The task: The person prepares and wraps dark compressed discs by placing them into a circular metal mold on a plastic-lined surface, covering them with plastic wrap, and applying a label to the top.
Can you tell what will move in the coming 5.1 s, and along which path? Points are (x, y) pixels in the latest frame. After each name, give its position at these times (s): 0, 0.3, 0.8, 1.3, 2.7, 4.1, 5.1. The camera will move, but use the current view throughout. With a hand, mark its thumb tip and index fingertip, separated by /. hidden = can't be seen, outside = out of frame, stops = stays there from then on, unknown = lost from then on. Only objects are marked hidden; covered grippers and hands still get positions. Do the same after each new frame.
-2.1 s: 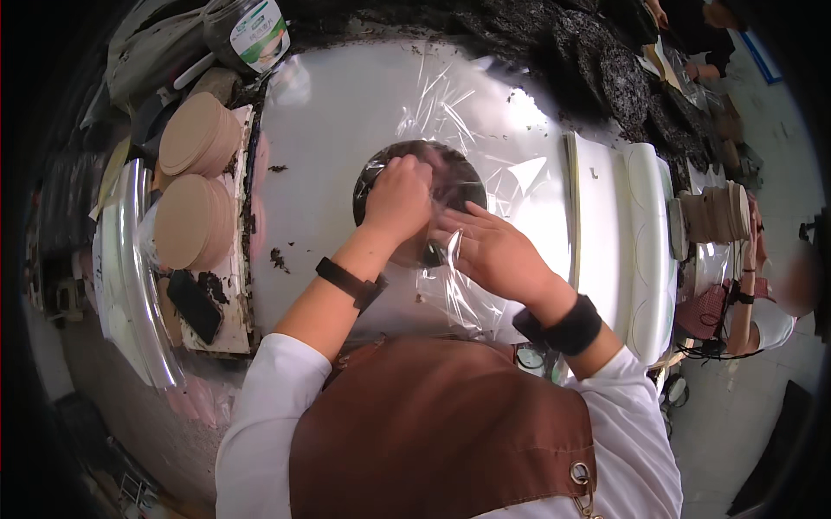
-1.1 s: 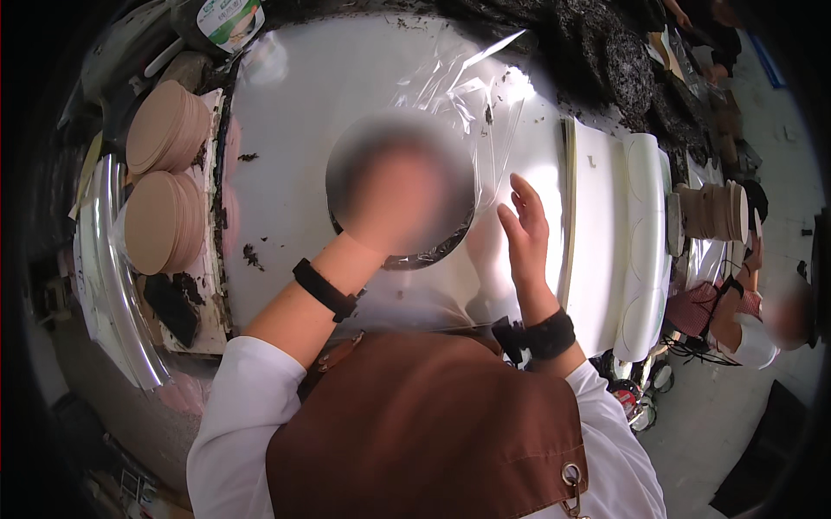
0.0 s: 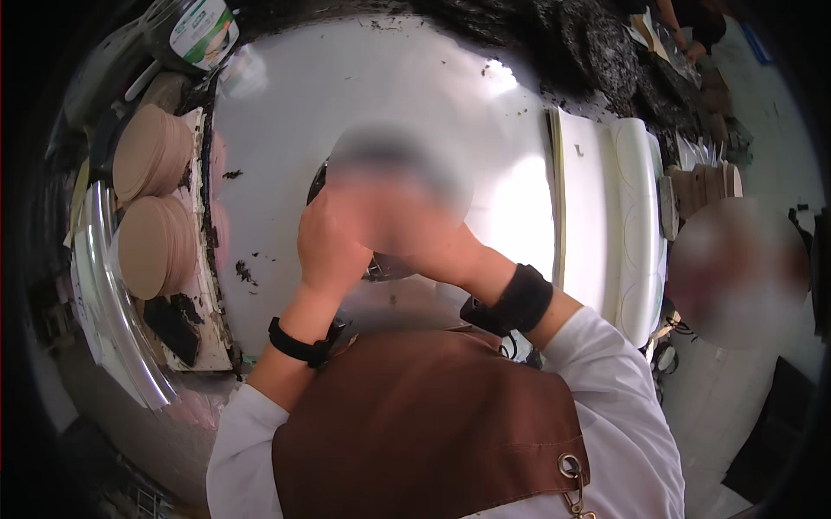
dark seaweed disc: (378, 217) (368, 206) (353, 200) (359, 195) (365, 192) (383, 210) outside
clear plastic wrap sheet: (378, 217) (370, 194) (360, 196) (367, 193) (371, 189) (383, 210) outside
round green and white label: hidden hidden hidden hidden (637, 295) (383, 210) outside
white label backing sheet: (636, 234) (636, 234) (636, 234) (655, 252) (644, 233) hidden hidden
left hand: (357, 213)/(358, 185) (361, 217)/(355, 180) (350, 207)/(346, 171) (356, 202)/(351, 167) (361, 202)/(353, 166) (353, 267)/(321, 204) (585, 388)/(610, 280)
right hand: (383, 231)/(362, 204) (394, 234)/(392, 210) (613, 278)/(626, 260) (572, 325)/(571, 304) (619, 303)/(633, 304) (346, 231)/(337, 176) (508, 232)/(507, 197)

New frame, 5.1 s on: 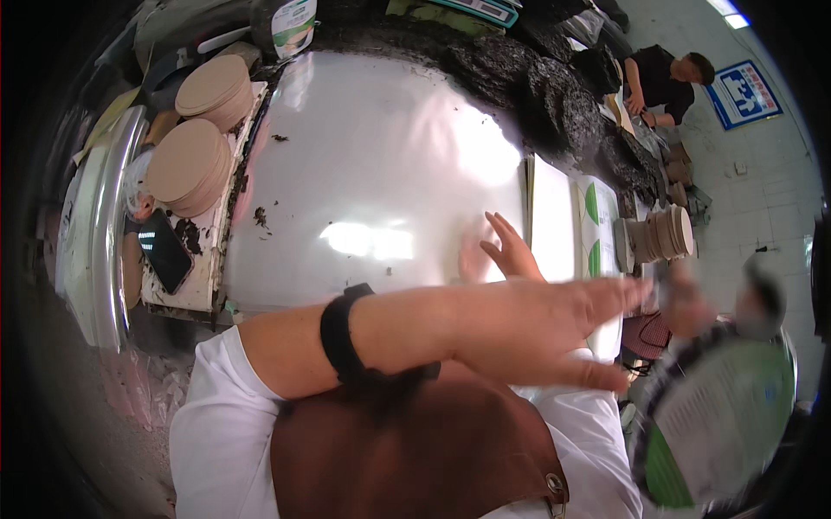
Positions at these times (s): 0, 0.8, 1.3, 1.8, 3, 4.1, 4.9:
metal ring mold: hidden (485, 216) (490, 180) (402, 157) stops
clear plastic wrap sheet: hidden (372, 217) (358, 249) (409, 204) (390, 193) stops
dark seaweed disc: hidden hidden hidden hidden (611, 81) (390, 167) hidden
dark seaweed disc: hidden hidden hidden hidden hidden (505, 53) (423, 132)
left hand: (565, 277)/(569, 213) (358, 288)/(353, 272) (369, 218)/(363, 223) (377, 246)/(375, 234) (180, 151)/(190, 124) (383, 200)/(392, 148) (347, 106)/(358, 99)
right hand: (485, 246)/(486, 220) (449, 247)/(464, 252) (456, 244)/(466, 242) (396, 251)/(393, 224) (624, 125)/(627, 112) (421, 193)/(422, 154) (466, 185)/(448, 163)

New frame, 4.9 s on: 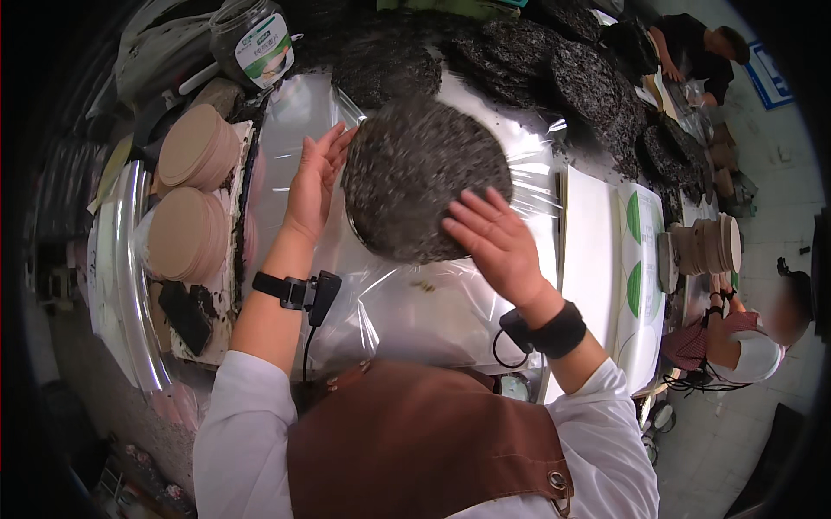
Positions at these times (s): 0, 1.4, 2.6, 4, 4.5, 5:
metal ring mold: (409, 202) (409, 202) (409, 202) (394, 259) (394, 266) (390, 257)
clear plastic wrap sheet: (409, 234) (402, 252) (391, 256) (442, 245) (443, 231) (386, 274)
dark seaweed disc: (426, 180) (413, 251) hidden (394, 259) (395, 265) (390, 267)
left hand: (339, 145)/(354, 128) (342, 272)/(298, 224) (281, 326)/(277, 282) (430, 284)/(414, 224) (415, 255)/(417, 238) (431, 267)/(432, 241)
right hand: (486, 231)/(462, 211) (373, 294)/(361, 244) unknown

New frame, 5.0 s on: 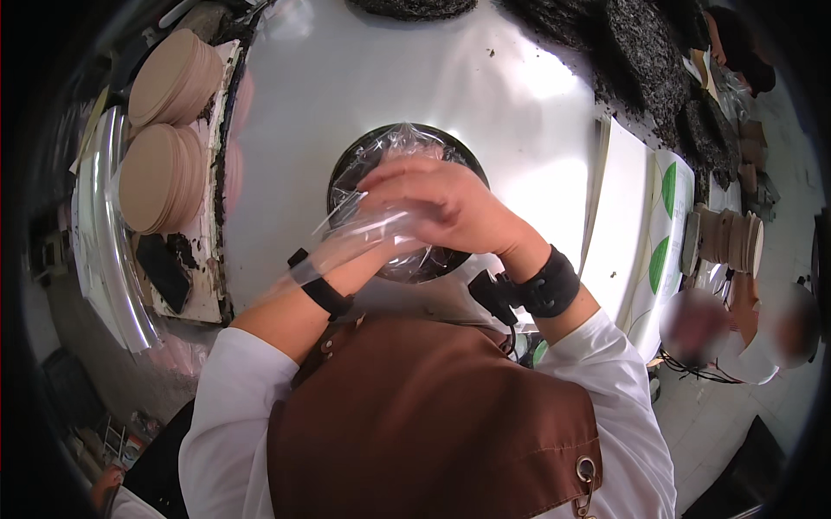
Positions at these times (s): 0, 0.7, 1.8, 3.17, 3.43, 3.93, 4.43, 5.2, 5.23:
metal ring mold: (408, 202) (408, 202) (408, 202) (408, 202) (408, 202) (404, 185) (551, 301) (558, 242) (556, 244)
clear plastic wrap sheet: (396, 208) (389, 187) (389, 179) (406, 185) (408, 182) (412, 181) (416, 175) stops
dark seaweed disc: (408, 204) (409, 192) (383, 183) (406, 185) (408, 182) (412, 182) (416, 175) hidden hidden
round green and white label: hidden hidden (670, 261) (408, 189) (411, 184) (413, 182) (419, 177) hidden hidden
left hand: (453, 205)/(457, 175) (418, 220)/(410, 167) (384, 192)/(377, 143) (400, 185)/(408, 153) (410, 214)/(403, 158) (374, 247)/(333, 159) (376, 153)/(356, 112) (392, 257)/(393, 236) (392, 256)/(390, 237)
right hand: (417, 212)/(379, 175) (407, 178)/(390, 152) (631, 245)/(649, 243) (432, 239)/(398, 209) (382, 198)/(401, 130) (365, 215)/(354, 161) (453, 176)/(445, 136) (525, 210)/(525, 209) (533, 222)/(527, 221)

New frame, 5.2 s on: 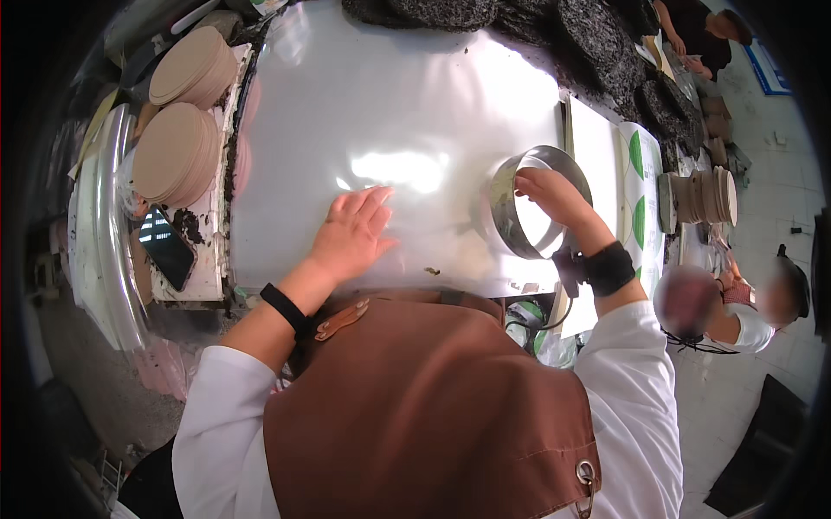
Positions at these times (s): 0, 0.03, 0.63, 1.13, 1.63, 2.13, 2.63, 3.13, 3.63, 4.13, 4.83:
metal ring mold: (540, 202) (538, 202) (501, 136) (435, 112) stops
clear plastic wrap sheet: (396, 162) (396, 162) (402, 191) (424, 151) (410, 143) stops
brown cardboard disc: hidden hidden (173, 138) (173, 138) (173, 138) (167, 157) (165, 145) (442, 157) hidden hidden hidden
dark seaweed disc: hidden hidden hidden outside outside outside outside (451, 94) (429, 125) (435, 112) hidden
dark seaweed disc: hidden hidden hidden hidden hidden hidden outside outside outside outside (436, 107)
left hand: (388, 234)/(389, 213) (389, 233)/(386, 215) (389, 189)/(388, 187) (404, 151)/(394, 148) (408, 199)/(400, 153) (185, 182)/(161, 159) (167, 159)/(164, 148) (407, 162)/(411, 127) (403, 158)/(425, 87) (429, 125)/(425, 72) (378, 94)/(391, 62)
right hand: (506, 179)/(506, 181) (514, 186)/(509, 190) (478, 190)/(488, 188) (415, 192)/(411, 169) (468, 291)/(458, 257) (472, 42)/(474, 6) outside (482, 144)/(461, 109) (443, 156)/(438, 105) (491, 32)/(478, 3) (409, 166)/(398, 99)

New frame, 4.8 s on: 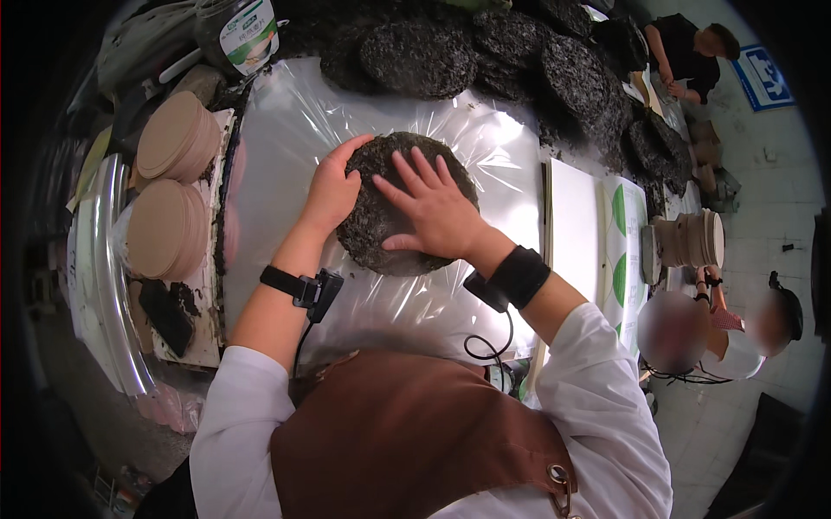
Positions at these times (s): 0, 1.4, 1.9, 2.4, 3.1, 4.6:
metal ring mold: (407, 202) (407, 202) (383, 241) (383, 239) (385, 246) (377, 238)
clear plastic wrap sheet: (396, 221) (371, 253) (416, 234) (431, 226) (417, 200) (375, 228)
dark seaweed disc: (406, 204) (398, 247) (384, 250) (388, 245) (386, 247) (399, 244)
left hand: (355, 175)/(367, 140) (362, 254)/(321, 182) (376, 222)/(380, 218) (394, 247)/(396, 223) (413, 258)/(405, 219) (367, 250)/(367, 220)
right hand: (386, 255)/(373, 186) (372, 283)/(352, 236) (403, 306)/(395, 271) (540, 291)/(549, 277) (420, 268)/(452, 189) (390, 279)/(383, 256)

